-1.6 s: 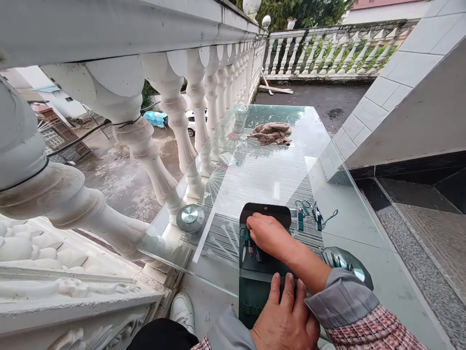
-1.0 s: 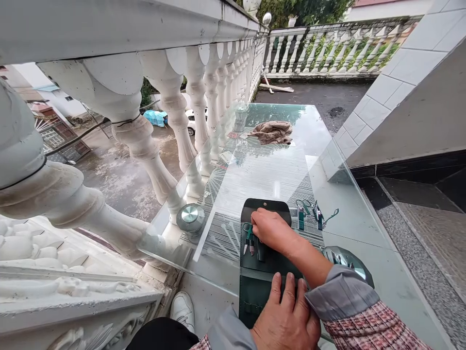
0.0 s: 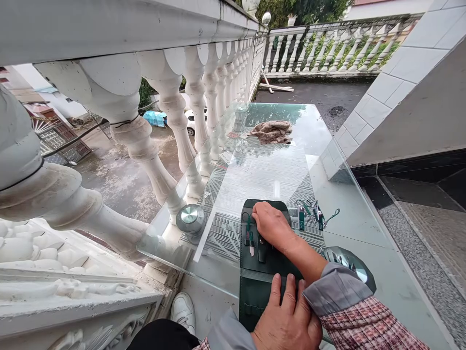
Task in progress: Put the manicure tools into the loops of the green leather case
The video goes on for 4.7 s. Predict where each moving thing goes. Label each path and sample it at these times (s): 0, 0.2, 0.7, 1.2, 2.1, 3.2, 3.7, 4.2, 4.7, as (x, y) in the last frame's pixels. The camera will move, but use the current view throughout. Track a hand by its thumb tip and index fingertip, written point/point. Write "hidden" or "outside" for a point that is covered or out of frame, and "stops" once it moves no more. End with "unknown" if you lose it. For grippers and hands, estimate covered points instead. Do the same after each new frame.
small green manicure scissors: (249, 223) (266, 198) (285, 197) stops
short green tool with pale blade: (252, 245) (252, 245) (252, 245) (252, 245) (251, 245) (250, 242) (248, 229) (228, 201) (224, 203)
left hand: (324, 347)/(318, 304) (326, 349)/(316, 303) (327, 342)/(316, 303) outside/(316, 305) outside/(316, 304) (323, 330)/(316, 304) (322, 330)/(316, 303) (323, 332)/(315, 304) (310, 318)/(321, 300)
right hand: (256, 214)/(254, 216) (277, 193)/(274, 196) (295, 194)/(292, 196) (288, 191)/(285, 190) (256, 229)/(250, 231) (255, 237)/(252, 236) (252, 225)/(251, 224) (264, 201)/(266, 202) (231, 207)/(231, 207)

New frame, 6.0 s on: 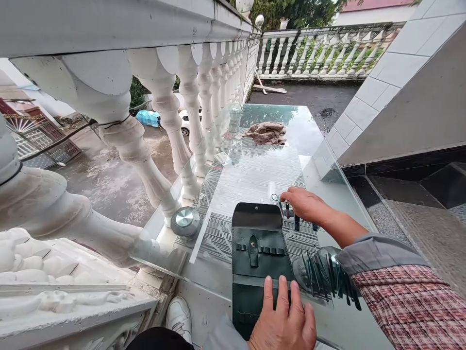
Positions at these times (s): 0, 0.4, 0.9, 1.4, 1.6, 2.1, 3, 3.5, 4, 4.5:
green-handled nail file: hidden hidden (358, 287) (360, 284) (359, 284) (363, 284) (397, 292) (385, 284) (312, 301) (302, 296)
left hand: (319, 345)/(312, 305) outside/(311, 305) outside/(329, 335) outside outside outside outside outside (291, 341)/(293, 348) (295, 341)/(292, 349)
right hand: (292, 207)/(281, 204) (296, 211)/(280, 207) (364, 274)/(363, 273) (375, 289)/(364, 283) (375, 288)/(365, 284) (383, 292)/(369, 287) (414, 299)/(407, 290) (382, 291)/(376, 291) (310, 302)/(302, 269) (305, 298)/(293, 273)

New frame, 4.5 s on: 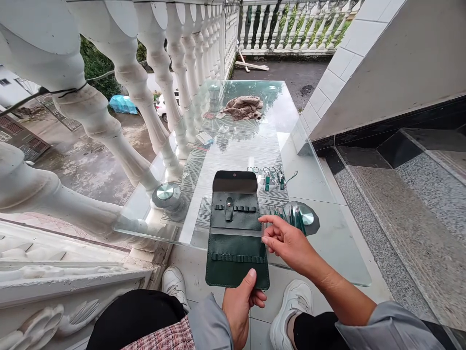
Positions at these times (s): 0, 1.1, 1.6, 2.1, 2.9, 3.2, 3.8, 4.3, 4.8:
green-handled nail file: (263, 236) (260, 236) (261, 238) (273, 265) (270, 282) (270, 281) (263, 270) (264, 261) (264, 257)
left hand: (256, 268)/(256, 276) (253, 267)/(255, 272) (254, 267)/(256, 273) (251, 264)/(261, 277) (253, 264)/(263, 283) (255, 266)/(260, 281) (253, 265)/(257, 280) (256, 264)/(261, 267) (257, 261)/(261, 274)
right hand: (265, 238)/(258, 222) (258, 228)/(257, 229) (260, 232)/(258, 226) (269, 253)/(272, 247) (265, 275)/(276, 272) (266, 271)/(276, 273) (267, 291)/(278, 289) (268, 284)/(278, 286) (297, 243)/(301, 249)

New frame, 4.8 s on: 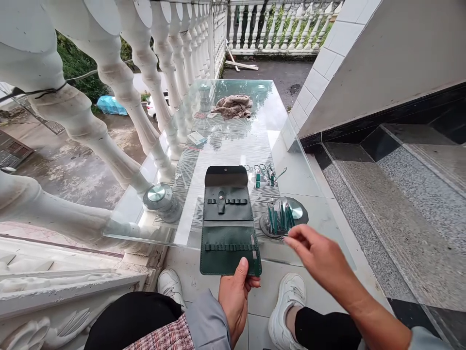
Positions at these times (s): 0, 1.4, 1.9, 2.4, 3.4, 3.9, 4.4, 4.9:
slim green manicure tool: hidden (277, 246) (253, 263) (257, 263) (260, 268) (256, 264) (257, 267) (255, 256)
left hand: (248, 258)/(253, 270) (247, 258)/(254, 270) (243, 257)/(253, 269) (243, 258)/(255, 271) (249, 262)/(258, 276) (247, 261)/(264, 276) (247, 259)/(257, 263) (249, 261)/(260, 272)
right hand: (286, 238)/(290, 243) (279, 249)/(283, 255) (268, 275)/(258, 271) (270, 279)/(262, 272) (260, 275)/(253, 273) (256, 273)/(253, 272) (262, 284)/(261, 276) (262, 274)/(263, 268)

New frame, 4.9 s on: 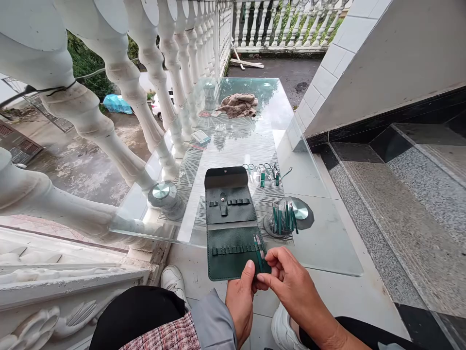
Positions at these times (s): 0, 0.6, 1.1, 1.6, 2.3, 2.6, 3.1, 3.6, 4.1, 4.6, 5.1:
green manicure tool with steel tip: hidden hidden hidden hidden (294, 220) (295, 221) (323, 218) (346, 211) (265, 265) (265, 270) (260, 264)
left hand: (253, 260)/(264, 272) (251, 258)/(263, 270) (252, 258)/(262, 273) (254, 259)/(263, 268) (255, 260)/(260, 267) (256, 259)/(262, 267) (256, 260)/(261, 268) (246, 258)/(250, 264) (246, 258)/(254, 265) stops
right hand: (266, 273)/(267, 267) (266, 276)/(266, 265) (265, 276)/(263, 267) (275, 253)/(271, 253) (301, 223)/(299, 225) (303, 221)/(304, 223) (325, 220)/(328, 212) (343, 213)/(346, 208) (266, 269)/(264, 273) (263, 269)/(267, 261) (261, 268)/(268, 266)

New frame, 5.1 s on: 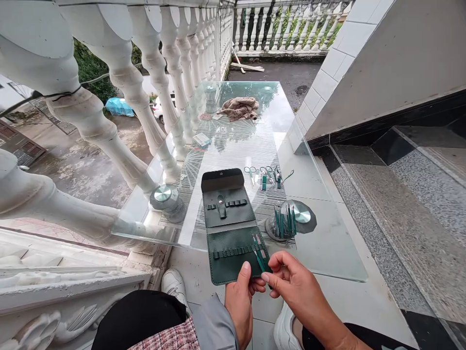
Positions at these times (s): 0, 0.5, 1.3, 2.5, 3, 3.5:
green manicure tool with steel tip: (263, 268) (260, 266) (256, 255) stops
left hand: (250, 261)/(259, 271) (250, 261)/(257, 266) (252, 262)/(261, 275) (264, 265)/(262, 266) (262, 265)/(262, 268) (259, 264)/(260, 266)
right hand: (264, 273)/(271, 270) (276, 284)/(268, 283) (270, 275)/(270, 269) (276, 262)/(267, 260) (287, 245)/(280, 240) (302, 236)/(294, 225)

